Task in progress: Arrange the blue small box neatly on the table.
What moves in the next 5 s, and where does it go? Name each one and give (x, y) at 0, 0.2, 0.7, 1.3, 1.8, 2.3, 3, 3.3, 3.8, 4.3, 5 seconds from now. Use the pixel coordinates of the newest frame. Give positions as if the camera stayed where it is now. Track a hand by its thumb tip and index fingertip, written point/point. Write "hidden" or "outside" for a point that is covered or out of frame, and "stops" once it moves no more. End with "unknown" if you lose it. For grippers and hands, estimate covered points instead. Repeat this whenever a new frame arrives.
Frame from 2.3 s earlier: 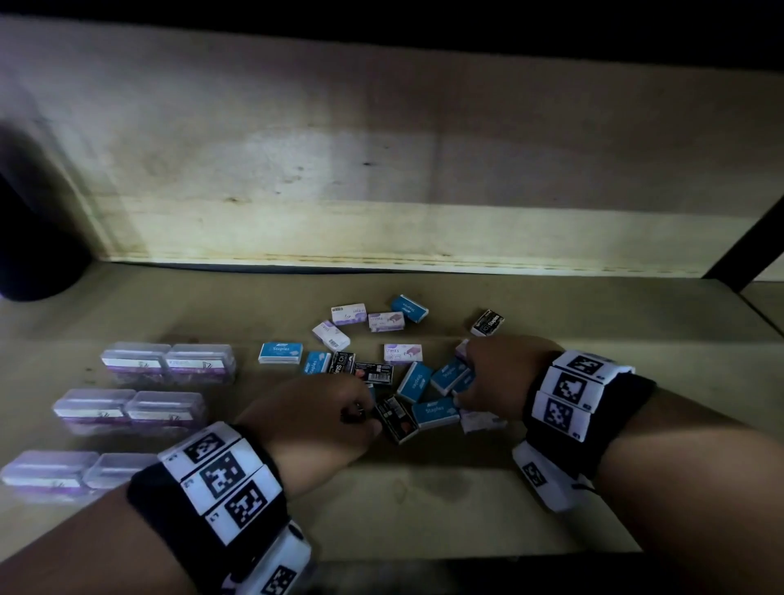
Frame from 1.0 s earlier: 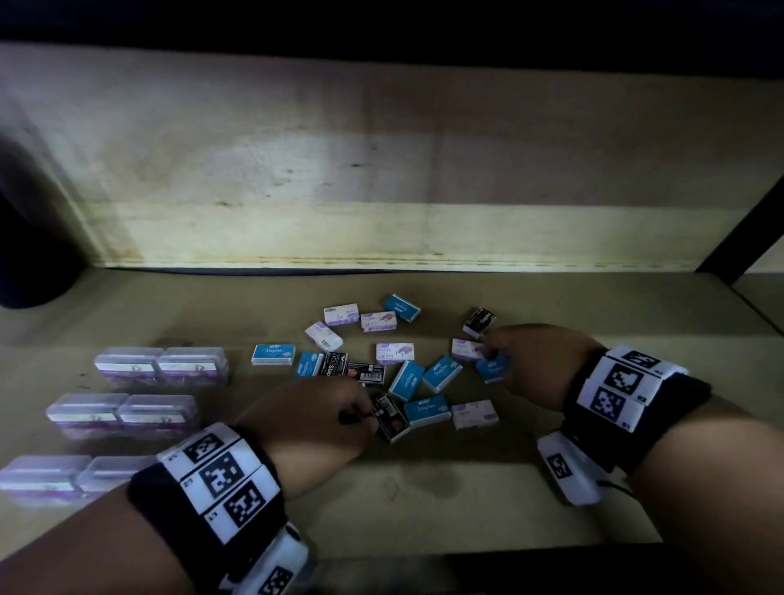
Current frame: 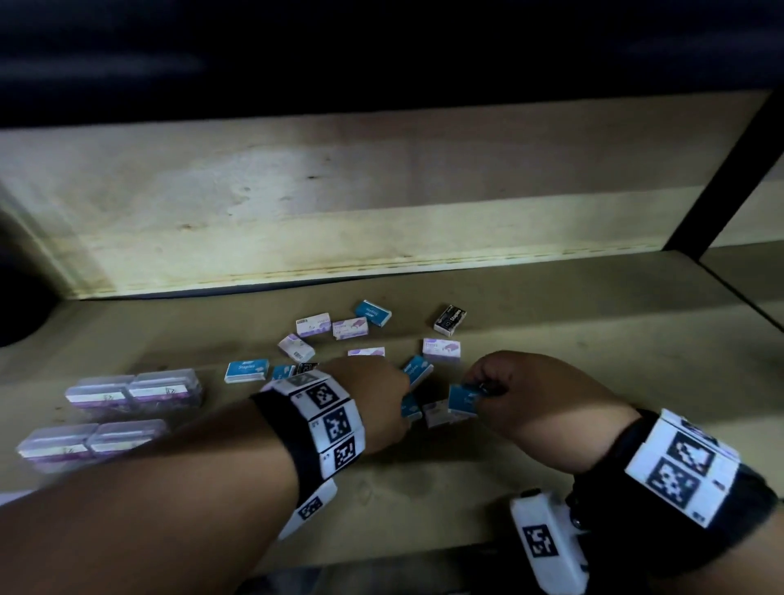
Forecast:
small blue staple box: (464, 400) (465, 403) (470, 404) (674, 391) (732, 465) (712, 480) (721, 480) (728, 483) hidden hidden hidden
small blue staple box: (410, 409) (409, 409) (400, 417) (543, 451) (659, 494) (673, 489) (689, 485) (679, 490) hidden hidden hidden
left hand: (410, 416)/(393, 393) (405, 416)/(396, 389) (391, 420)/(392, 413) (533, 451)/(534, 426) (647, 497)/(630, 472) (660, 492)/(636, 464) (671, 487)/(641, 453) (617, 449)/(597, 415) (453, 439)/(454, 414) (343, 435)/(346, 414) (289, 440)/(293, 422)
right hand: (477, 404)/(460, 386) (477, 408)/(466, 407) (480, 404)/(469, 404) (684, 407)/(661, 391) (747, 479)/(711, 450) (729, 492)/(680, 447) (740, 482)/(706, 445) (724, 455)/(699, 415) (559, 434)/(535, 381) (442, 406)/(427, 395) (412, 384)/(398, 362)

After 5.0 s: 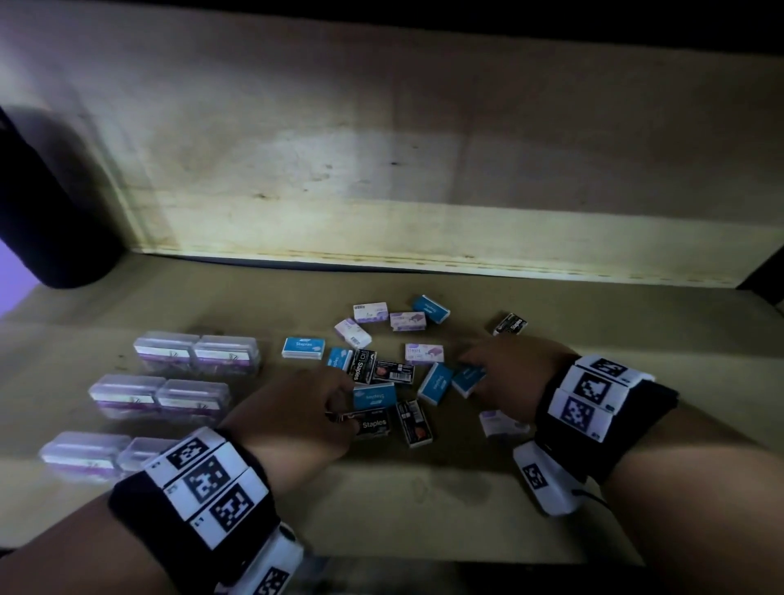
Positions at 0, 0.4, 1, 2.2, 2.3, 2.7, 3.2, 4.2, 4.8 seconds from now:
small blue staple box: (467, 379) (473, 379) (486, 393) (498, 406) (498, 406) (491, 419) (495, 428) (680, 419) (725, 439)
small blue staple box: (374, 396) (374, 396) (375, 395) (363, 381) (359, 379) (408, 420) (425, 427) (551, 428) (654, 438)
left hand: (353, 425)/(355, 408) (345, 418)/(356, 408) (356, 393)/(388, 372) (361, 388)/(382, 371) (362, 381)/(381, 369) (404, 420)/(418, 413) (416, 424)/(422, 416) (539, 423)/(542, 416) (646, 434)/(643, 426)
right hand: (472, 388)/(457, 363) (473, 388)/(467, 367) (490, 405)/(507, 393) (505, 419)/(530, 412) (506, 418)/(530, 414) (500, 428)/(504, 414) (507, 420)/(493, 409) (695, 422)/(679, 410) (744, 438)/(719, 425)

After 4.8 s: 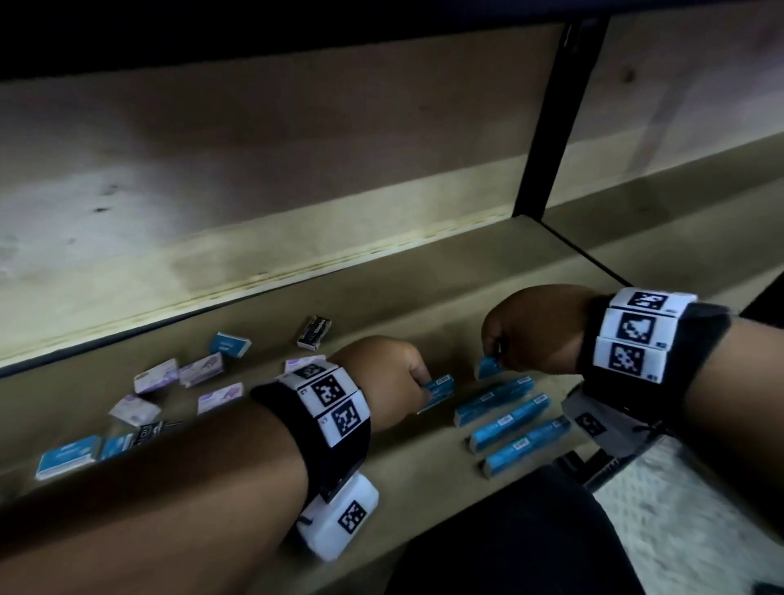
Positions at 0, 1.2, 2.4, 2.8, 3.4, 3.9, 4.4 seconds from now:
small blue staple box: (436, 393) (457, 392) stops
small blue staple box: hidden hidden (227, 433) (234, 433) (241, 425) (236, 428) (267, 419)
left hand: (430, 391)/(432, 383) (439, 377)/(432, 372) (139, 508)/(130, 506) (122, 517)/(129, 493) (90, 518)/(110, 506) (112, 469)/(72, 488) (123, 464)/(90, 465)
right hand: (500, 360)/(484, 356) (487, 356)/(466, 339) (245, 437)/(223, 416) (244, 436)/(215, 423) (233, 413)/(249, 415) (236, 411)/(227, 424) (271, 402)/(276, 425)

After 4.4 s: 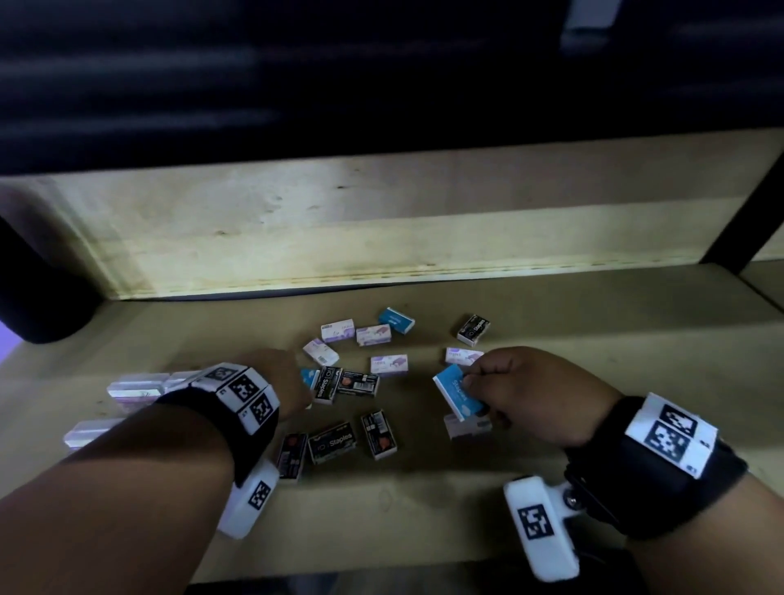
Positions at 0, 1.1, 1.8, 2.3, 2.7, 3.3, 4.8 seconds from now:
small blue staple box: (457, 391) (466, 383) (684, 348) (677, 386) (652, 397) stops
small blue staple box: (310, 377) (360, 394) (521, 393) (602, 392) (619, 399) stops
left hand: (312, 392)/(288, 385) (348, 393)/(348, 395) (505, 396)/(505, 394) (585, 388)/(584, 387) (597, 394)/(602, 387) (604, 392)/(597, 379) (303, 424)/(311, 424)
right hand: (460, 378)/(464, 399) (478, 381)/(478, 394) (686, 349)/(667, 345) (678, 380)/(654, 373) (664, 381)/(637, 380) (671, 369)/(642, 366) (395, 337)/(392, 304)

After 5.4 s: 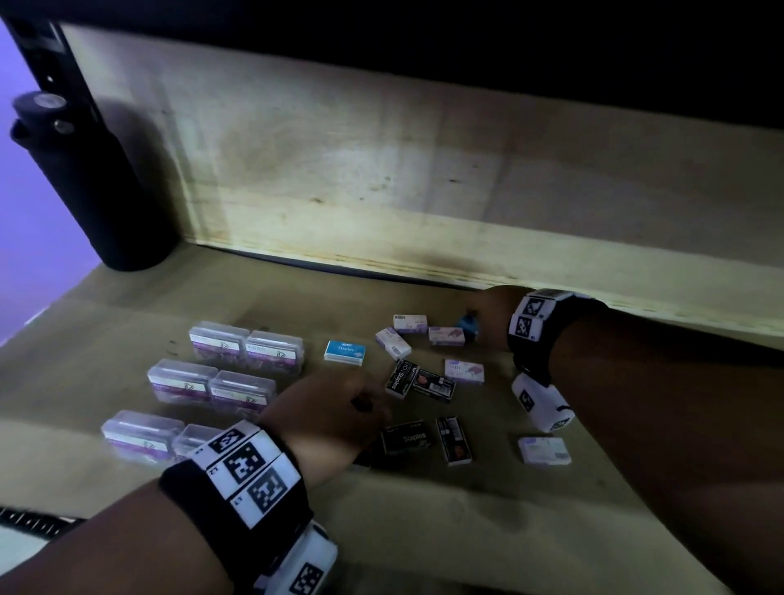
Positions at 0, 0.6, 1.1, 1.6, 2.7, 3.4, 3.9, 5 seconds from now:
small blue staple box: (469, 325) (490, 357) (510, 409) (514, 410) (543, 421) (738, 419) (761, 439) (725, 445)
small blue staple box: (344, 352) hidden hidden (379, 351) (468, 416) (595, 435) (662, 433) (681, 437)
left hand: (388, 410)/(387, 406) (378, 389)/(379, 392) unknown
right hand: (474, 338)/(470, 311) (509, 372)/(485, 349) (522, 422)/(508, 404) (526, 424)/(511, 402) (555, 436)/(542, 421) (755, 432)/(737, 416) outside (738, 421)/(711, 409)

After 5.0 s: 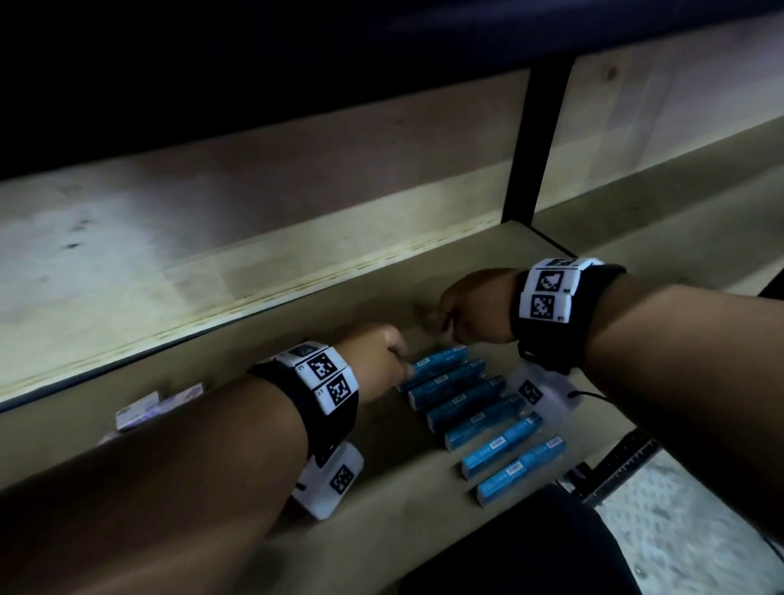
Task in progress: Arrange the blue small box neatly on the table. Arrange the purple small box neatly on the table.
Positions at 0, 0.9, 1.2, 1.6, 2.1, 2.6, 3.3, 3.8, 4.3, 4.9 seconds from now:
small purple and white box: (301, 469) (301, 469) (301, 469) (303, 464) (294, 506) (290, 516) (301, 496) (290, 502) (303, 494) (305, 489)
left hand: (410, 369)/(406, 358) (220, 521)/(228, 471) (178, 559)/(177, 532) (144, 587)/(138, 558) (136, 577)/(135, 557) (145, 570)/(161, 541) (155, 479)/(169, 466) (186, 427)/(190, 423) (197, 425)/(204, 420) (196, 433)/(200, 433)
right hand: (453, 329)/(440, 327) (313, 448)/(294, 429) (278, 487)/(273, 449) (273, 503)/(267, 453) (266, 554)/(272, 504) (239, 534)/(275, 518) (298, 498)/(287, 499) (267, 519)/(296, 500) (303, 494)/(296, 496) (297, 491)/(298, 494)

